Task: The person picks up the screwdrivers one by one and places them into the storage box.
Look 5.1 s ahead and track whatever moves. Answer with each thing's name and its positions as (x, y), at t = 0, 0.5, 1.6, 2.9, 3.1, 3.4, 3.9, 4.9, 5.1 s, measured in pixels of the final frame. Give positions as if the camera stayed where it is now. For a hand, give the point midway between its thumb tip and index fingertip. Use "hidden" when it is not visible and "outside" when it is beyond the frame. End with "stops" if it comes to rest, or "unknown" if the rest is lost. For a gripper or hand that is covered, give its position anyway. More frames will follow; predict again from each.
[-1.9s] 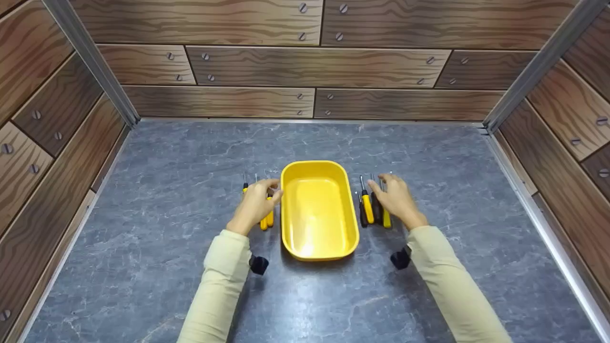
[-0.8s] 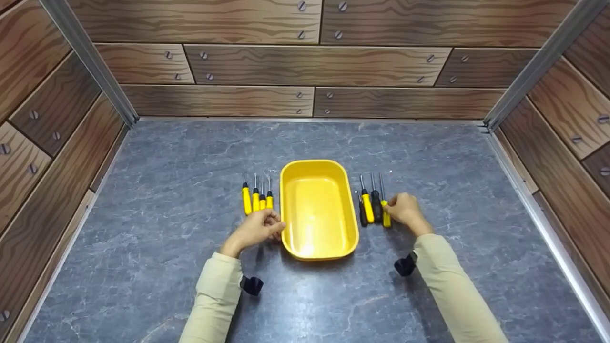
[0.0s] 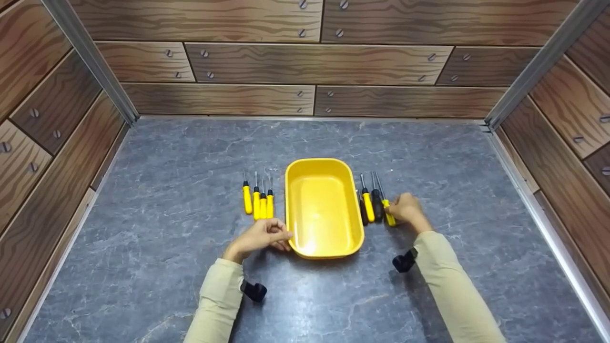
all-yellow-handled screwdriver: (387, 208) (385, 203) (364, 200) (343, 200) (339, 203) (333, 206) (325, 207) (316, 209) (314, 209)
right hand: (398, 214) (397, 210) (371, 208) (352, 210) (349, 211) (343, 214) (334, 214) (326, 216) (325, 216)

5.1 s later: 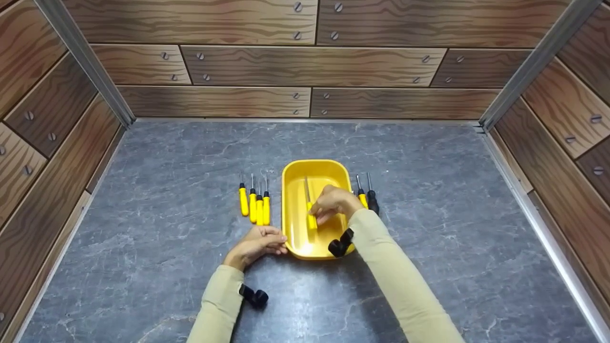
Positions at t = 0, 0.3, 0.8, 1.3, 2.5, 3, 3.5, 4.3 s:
all-yellow-handled screwdriver: (310, 211) (307, 212) (300, 216) (296, 218) stops
right hand: (321, 218) (317, 219) (312, 222) (308, 224) (308, 220) (311, 217) (317, 212) (337, 204)

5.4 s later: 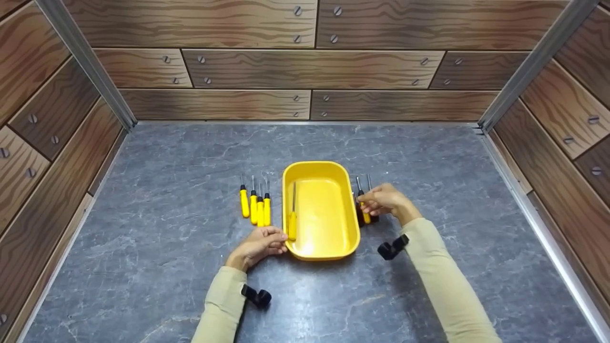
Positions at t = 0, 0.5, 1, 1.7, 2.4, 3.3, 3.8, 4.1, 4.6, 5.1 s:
black-handled screwdriver: (370, 188) (370, 188) (370, 188) (368, 202) (366, 202) (371, 198) (370, 195) (367, 193) (363, 190) (359, 190)
right hand: (365, 205) (375, 208) (386, 208) (381, 209) (380, 210) (383, 208) (380, 208) (376, 206) (373, 203) (368, 202)

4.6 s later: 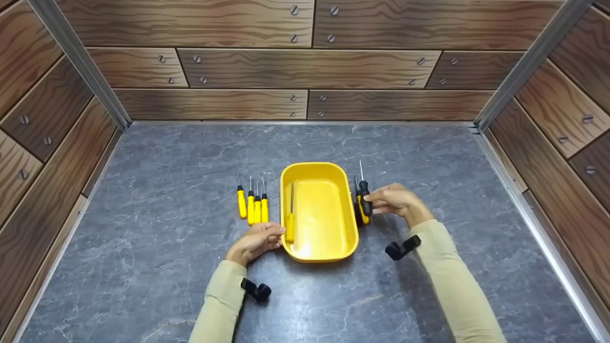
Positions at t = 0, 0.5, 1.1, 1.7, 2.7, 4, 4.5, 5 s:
black-handled screwdriver: (365, 193) (360, 192) (351, 191) (341, 194) (329, 196) (315, 203) (309, 206) (306, 208)
right hand: (370, 203) (366, 201) (359, 201) (350, 204) (337, 205) (324, 213) (319, 215) (315, 217)

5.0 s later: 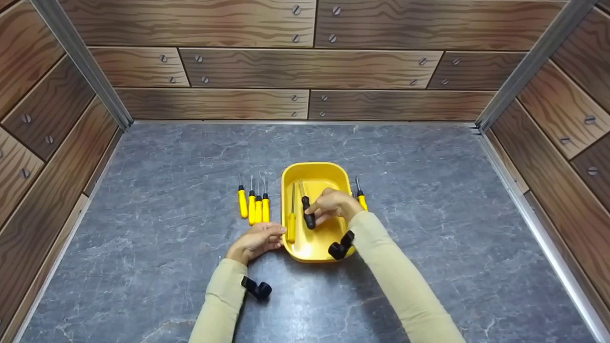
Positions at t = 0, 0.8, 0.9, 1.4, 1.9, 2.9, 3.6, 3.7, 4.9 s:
right hand: (316, 217) (313, 218) (312, 218) (313, 217) (312, 218) (315, 213) (316, 205) (317, 203) (342, 191)

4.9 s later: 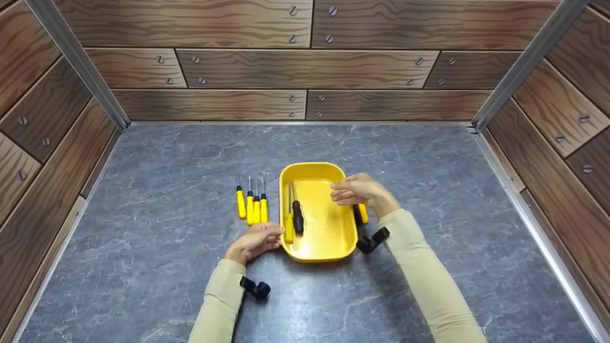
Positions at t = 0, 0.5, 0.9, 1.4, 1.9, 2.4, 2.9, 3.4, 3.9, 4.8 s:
right hand: (340, 190) (352, 188) (356, 189) (361, 190) (364, 194) (368, 198) (371, 203) (368, 208) stops

